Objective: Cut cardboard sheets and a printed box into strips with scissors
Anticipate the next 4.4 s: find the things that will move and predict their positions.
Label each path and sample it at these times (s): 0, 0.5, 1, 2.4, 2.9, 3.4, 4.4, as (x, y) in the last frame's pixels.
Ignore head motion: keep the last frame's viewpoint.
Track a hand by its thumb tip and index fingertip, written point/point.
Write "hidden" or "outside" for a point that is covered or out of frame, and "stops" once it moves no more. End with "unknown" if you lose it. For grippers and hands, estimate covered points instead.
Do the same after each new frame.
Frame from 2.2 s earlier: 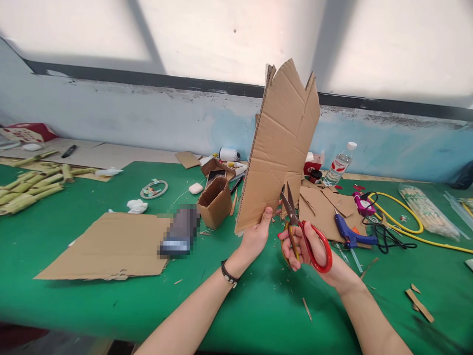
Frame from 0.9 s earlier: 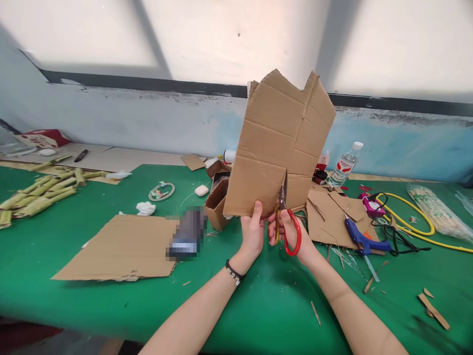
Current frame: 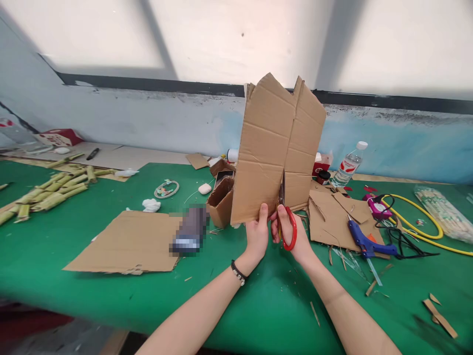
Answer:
large folded cardboard sheet: hidden (276, 153) (279, 148) (277, 153) (284, 145) (292, 140) (276, 201)
red and yellow handled scissors: (285, 212) (282, 213) (281, 215) (289, 210) (295, 208) (288, 215) (371, 198)
right hand: (278, 203)/(270, 220) (280, 205)/(267, 225) (272, 208)/(275, 225) (283, 199)/(279, 221) (302, 194)/(281, 218) (296, 202)/(270, 224) (353, 197)/(351, 196)

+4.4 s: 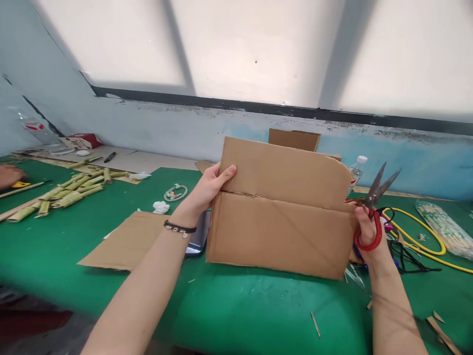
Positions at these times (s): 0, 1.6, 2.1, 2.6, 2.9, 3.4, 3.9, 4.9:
large folded cardboard sheet: (281, 207) (309, 160) (294, 168) (262, 150) (235, 147) (254, 147) stops
red and yellow handled scissors: (370, 209) (369, 225) (334, 216) (309, 222) (290, 232) stops
small open cardboard box: hidden (251, 211) (235, 222) stops
left hand: (236, 165)/(241, 164) (286, 239)/(288, 211) (290, 205)/(288, 203) (262, 193)/(260, 187) (247, 186)/(246, 183) (264, 194)/(263, 191) stops
right hand: (353, 207)/(351, 206) (352, 208)/(347, 205) (312, 212)/(314, 208) (301, 219)/(295, 219) (286, 233)/(278, 237) (289, 229)/(279, 236) stops

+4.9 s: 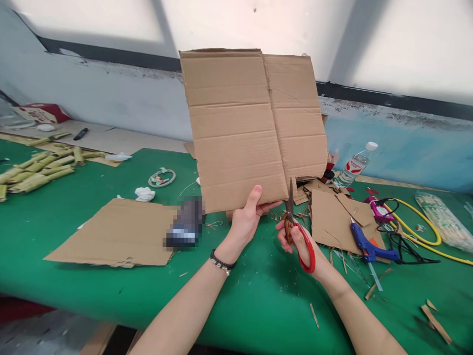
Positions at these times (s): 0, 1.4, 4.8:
large folded cardboard sheet: (255, 128) (273, 123) (299, 143)
red and yellow handled scissors: (295, 225) (304, 225) (322, 222)
left hand: (264, 184)/(262, 178) (275, 194)/(276, 190) (291, 208)/(290, 210)
right hand: (293, 223)/(278, 229) (298, 217)/(284, 230) (314, 210)/(299, 239)

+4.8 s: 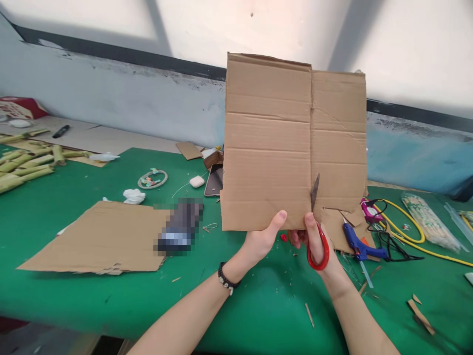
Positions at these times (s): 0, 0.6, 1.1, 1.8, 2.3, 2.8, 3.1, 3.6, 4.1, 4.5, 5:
large folded cardboard sheet: (293, 146) (287, 153) (281, 151) (287, 151) (294, 151) (294, 156) (294, 160) (291, 165) (296, 156) stops
red and yellow handled scissors: (316, 223) (309, 224) (303, 217) (314, 219) (318, 218) (317, 217) (316, 217) (313, 218) (322, 216) (320, 215) (318, 214)
left hand: (285, 210)/(285, 211) (280, 207)/(274, 202) (274, 203)/(266, 196) (282, 208)/(273, 200) (290, 216)/(280, 203) (291, 215)/(279, 203) (290, 214)/(280, 203) (286, 211)/(278, 202) (294, 220)/(282, 204) stops
right hand: (308, 211)/(294, 240) (299, 212)/(288, 237) (294, 214)/(282, 218) (310, 211)/(284, 212) (309, 209)/(292, 211) (307, 209)/(294, 216) (307, 208)/(303, 237) (306, 206)/(295, 228) (315, 203)/(298, 198) (311, 205)/(297, 203) (311, 204)/(296, 204)

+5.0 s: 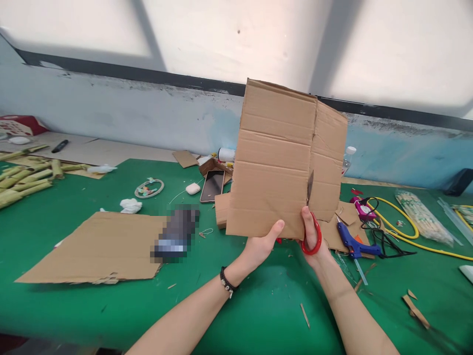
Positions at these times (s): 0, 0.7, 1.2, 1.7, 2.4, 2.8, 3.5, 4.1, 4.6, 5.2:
large folded cardboard sheet: (287, 163) (283, 164) (259, 161) (274, 161) (283, 156) (283, 174) (280, 175) (290, 177) (284, 177) (279, 180)
red and yellow handled scissors: (310, 214) (304, 209) (287, 194) (301, 200) (311, 202) (308, 201) (286, 184) (293, 185) (298, 185) (303, 195)
left hand: (285, 219)/(274, 206) (273, 212)/(265, 200) (259, 200)/(253, 196) (279, 213)/(266, 201) (284, 221)/(272, 203) (280, 213)/(268, 203) (261, 201)/(261, 200) (267, 205)/(268, 202) (268, 203)/(266, 196) (272, 205)/(268, 201)
right hand: (302, 205)/(289, 205) (299, 213)/(288, 207) (306, 209)/(296, 208) (309, 207)/(305, 218) (323, 203)/(318, 217) (330, 204)/(311, 214) (290, 211)/(285, 203) unknown

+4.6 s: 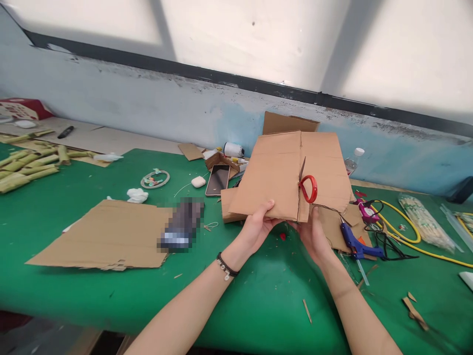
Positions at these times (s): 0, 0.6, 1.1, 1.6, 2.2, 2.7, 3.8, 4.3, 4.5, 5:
large folded cardboard sheet: (293, 175) (287, 177) (291, 175) (293, 174) (295, 171) (298, 169) (295, 179) (295, 184) (294, 188) (294, 181)
red and yellow handled scissors: (306, 183) (310, 194) (307, 208) (309, 209) (317, 209) (321, 207) (320, 210) (320, 211) (318, 211) (316, 207)
left hand: (275, 200)/(273, 193) (279, 202)/(274, 198) (280, 205)/(274, 200) (283, 208)/(273, 199) (289, 217)/(279, 205) (295, 222)/(286, 215) (295, 221)/(292, 213) (294, 219)/(291, 215) (294, 218)/(289, 215) (290, 214)/(287, 212)
right hand: (314, 204)/(294, 193) (329, 203)/(288, 199) (294, 211)/(287, 205) (304, 204)/(291, 200) (314, 202)/(295, 198) (316, 203)/(299, 202) (315, 203)/(296, 202) (315, 203)/(299, 202) (312, 203)/(299, 202) (316, 203)/(301, 200)

